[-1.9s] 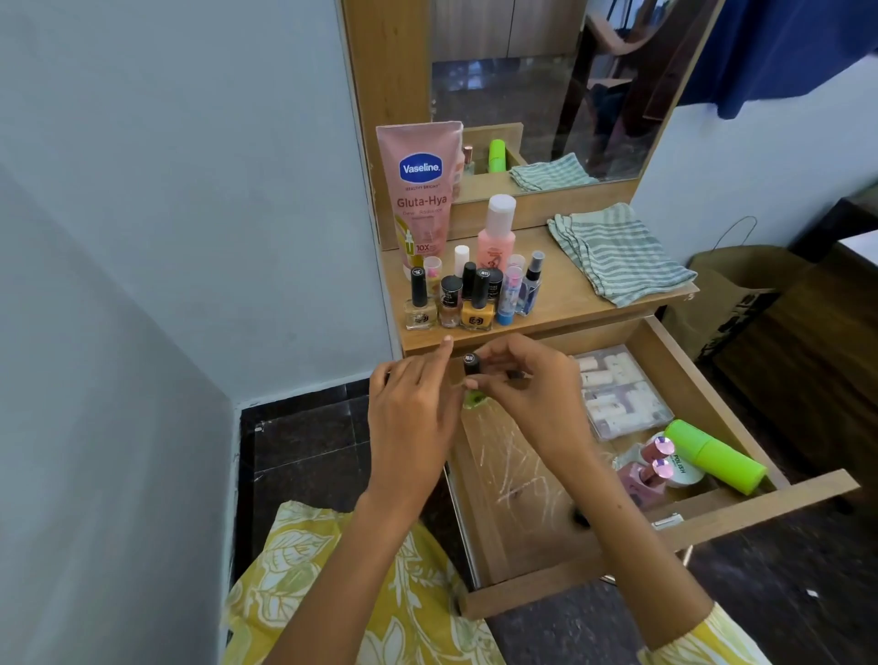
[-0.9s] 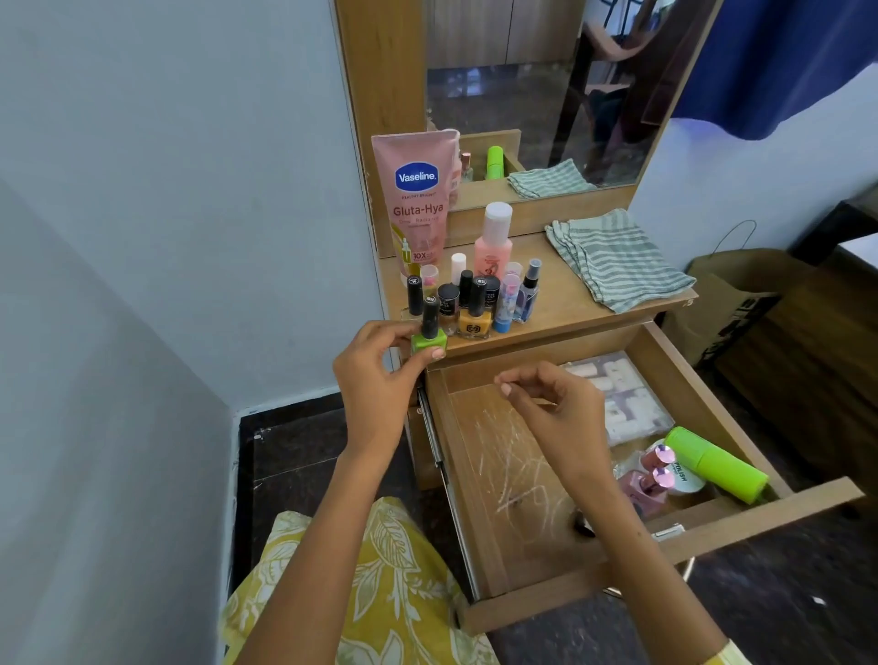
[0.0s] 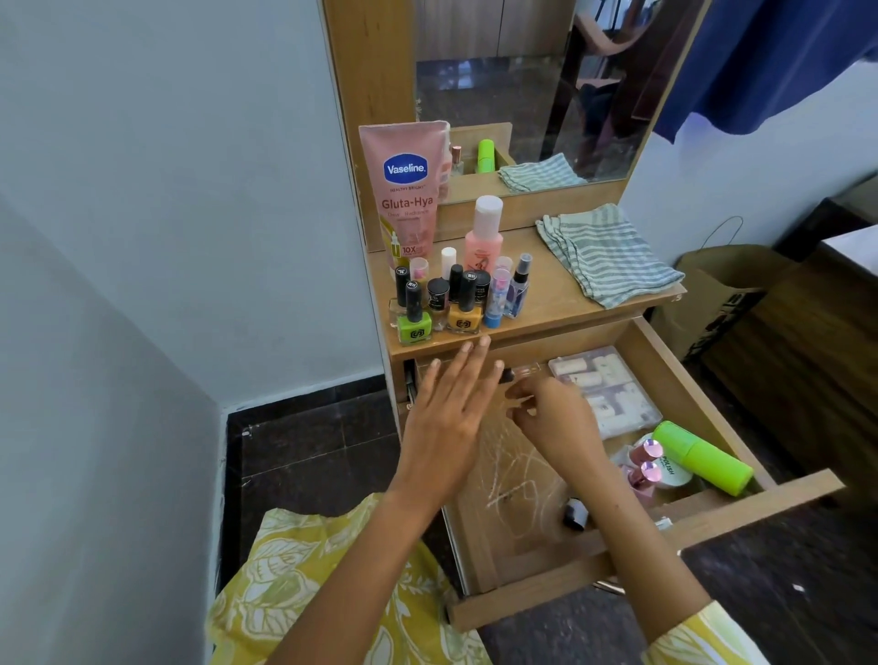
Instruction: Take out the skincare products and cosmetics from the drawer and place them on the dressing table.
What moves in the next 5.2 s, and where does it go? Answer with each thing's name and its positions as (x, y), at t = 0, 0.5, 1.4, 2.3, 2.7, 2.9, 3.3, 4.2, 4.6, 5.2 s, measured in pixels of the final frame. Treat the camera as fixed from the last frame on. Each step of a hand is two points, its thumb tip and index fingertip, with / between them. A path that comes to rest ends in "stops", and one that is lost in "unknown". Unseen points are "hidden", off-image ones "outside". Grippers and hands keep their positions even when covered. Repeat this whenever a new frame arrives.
nude nail polish with black cap: (517, 373) (507, 399) (518, 302) (509, 299) stops
nail polish with silver cap: (576, 514) (576, 514) (576, 514) (544, 481) (531, 468) (526, 371) (536, 341) (524, 300) stops
clear perfume bottle with pink cap: (638, 454) (638, 454) (638, 454) (638, 454) (638, 454) (638, 454) (638, 454) (638, 454) (638, 454) (614, 459)
left hand: (471, 408)/(491, 354) (492, 408)/(480, 345) (498, 387)/(484, 332) (497, 385)/(488, 331) (494, 385)/(489, 332) (495, 385)/(489, 334) (495, 386)/(489, 334) (495, 388)/(491, 335) (496, 391)/(493, 336) (611, 481)/(609, 439)
right hand: (511, 407)/(507, 388) (525, 388)/(522, 376) (509, 315)/(520, 304) (563, 487)/(541, 471) (516, 481)/(508, 434) (524, 364)/(516, 360) (526, 340)/(527, 327) (511, 322)/(527, 297) (528, 346)/(539, 313) (599, 439)/(627, 429)

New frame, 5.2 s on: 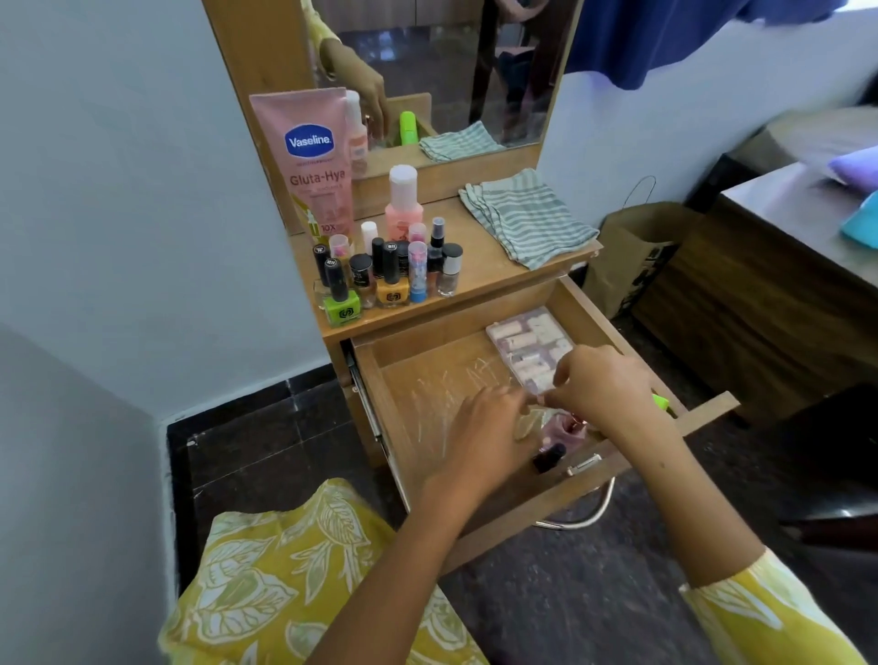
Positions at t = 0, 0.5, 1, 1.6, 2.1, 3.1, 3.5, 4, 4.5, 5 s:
clear perfume bottle with pink cap: (547, 409) (524, 394) (456, 350) (461, 327) (495, 247) (428, 196) stops
pink perfume bottle with pink cap: (564, 433) (564, 433) (564, 433) (564, 433) (564, 433) (564, 433) (553, 428) (530, 382) (476, 222) (453, 202)
left hand: (547, 429)/(543, 391) (528, 413)/(518, 382) (484, 366)/(475, 340) (476, 333)/(455, 299) (475, 355)/(461, 303) (461, 367)/(441, 315) (466, 345)/(447, 292) (469, 346)/(448, 291) (467, 343)/(446, 289) (469, 350)/(447, 297)
right hand: (535, 393)/(560, 380) (512, 383)/(518, 366) (457, 363)/(456, 342) (477, 355)/(467, 305) (486, 269)/(505, 241) (484, 266)/(479, 252) (536, 435)/(534, 412) (535, 380)/(519, 357) (474, 233)/(492, 200) (461, 227)/(478, 202)

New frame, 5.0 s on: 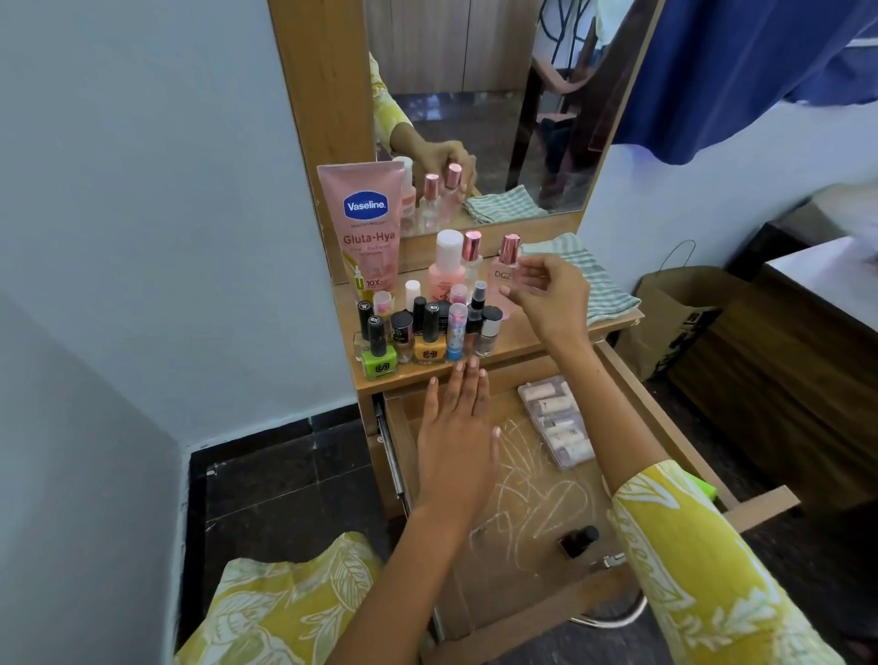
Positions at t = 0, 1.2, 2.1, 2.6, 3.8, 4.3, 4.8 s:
dark red nail polish bottle: (579, 540) (579, 540) (530, 428) (512, 335) (474, 285) stops
right hand: (500, 289)/(518, 266) (513, 306)/(504, 292) (537, 420)/(535, 412) (514, 329)/(518, 307) (526, 326)/(521, 305) (531, 435)/(576, 398) (516, 451)/(564, 406)

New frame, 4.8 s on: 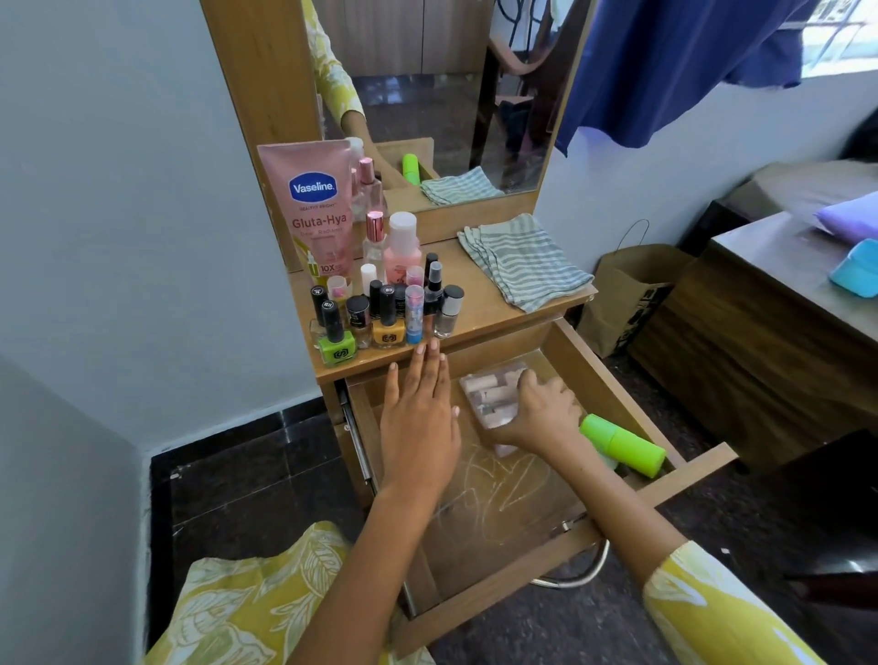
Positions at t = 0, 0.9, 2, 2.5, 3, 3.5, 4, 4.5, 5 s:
clear box of artificial nails: (499, 402) (484, 274) stops
lime green cylindrical bottle: (623, 446) (623, 446) (584, 435) (513, 284) (458, 239) (446, 235) stops
round white jar: (605, 457) (605, 457) (605, 457) (605, 457) (585, 453) (578, 451) (531, 359) (487, 279) (476, 270)
left hand: (459, 390)/(441, 337) (454, 414)/(438, 359) (458, 391)/(442, 338) (458, 390)/(439, 336) (455, 389)/(440, 334) (458, 391)/(441, 336) (459, 393)/(441, 337) (457, 393)/(440, 336) (488, 420)/(476, 366)
right hand: (480, 430)/(525, 384) (475, 299)/(493, 287) (594, 439)/(586, 407) (490, 299)/(525, 259) (449, 266)/(473, 234) (580, 473)/(576, 425) (509, 378)/(530, 345) (473, 301)/(491, 280) (536, 292)/(533, 261)

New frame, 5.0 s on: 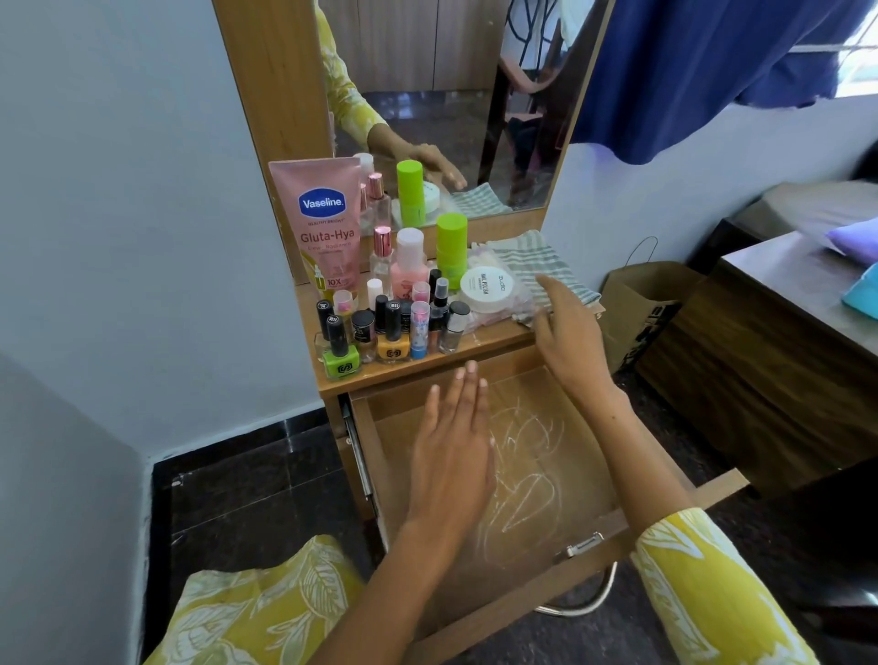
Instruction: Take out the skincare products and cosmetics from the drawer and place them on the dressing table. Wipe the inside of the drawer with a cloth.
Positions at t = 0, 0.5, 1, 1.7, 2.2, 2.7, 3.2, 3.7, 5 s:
green and white striped cloth: (543, 266) (545, 277) (574, 294) (586, 370) (478, 417) (464, 447) (462, 451) (438, 468) (427, 465)
left hand: (492, 438)/(481, 382) (522, 371)/(515, 309) (520, 364)/(516, 304) (493, 410)/(496, 352) (414, 473)/(393, 408) (402, 469)/(393, 411) (401, 474)/(392, 415) (399, 483)/(391, 414) (399, 467)/(392, 410)
right hand: (543, 308)/(540, 277) (539, 339)/(534, 306) (542, 343)/(532, 308) (597, 382)/(575, 360) (490, 424)/(474, 404) (437, 436)/(469, 394) (457, 457)/(455, 406) (421, 480)/(419, 423) (402, 476)/(391, 425)

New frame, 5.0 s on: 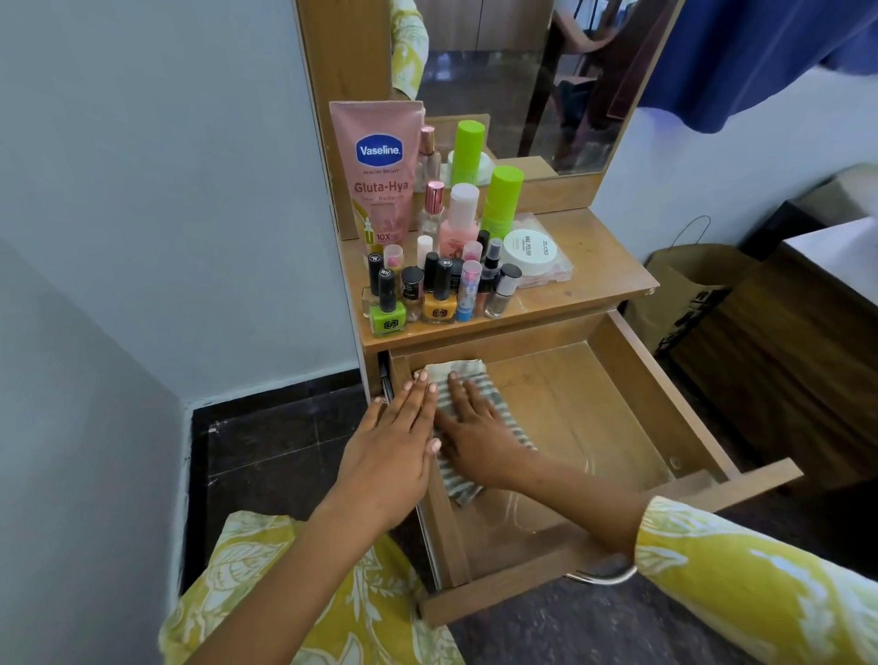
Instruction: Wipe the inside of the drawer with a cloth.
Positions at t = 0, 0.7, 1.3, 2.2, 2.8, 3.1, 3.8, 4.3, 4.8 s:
green and white striped cloth: (472, 425) (570, 389) (567, 393) (524, 406) (490, 417) (467, 426) (464, 427) (482, 465) (540, 449)
left hand: (438, 427)/(434, 371) (440, 431)/(434, 372) (441, 432)/(435, 373) (446, 434)/(437, 376) (443, 458)/(437, 394) (450, 468)/(440, 395) (440, 453)/(437, 396) (447, 457)/(437, 397) (445, 463)/(437, 398)
right hand: (436, 437)/(427, 387) (550, 392)/(556, 352) (550, 398)/(555, 353) (494, 417)/(499, 367) (470, 420)/(464, 374) (433, 445)/(426, 386) (454, 476)/(426, 399) (478, 533)/(436, 434) (526, 492)/(501, 396)

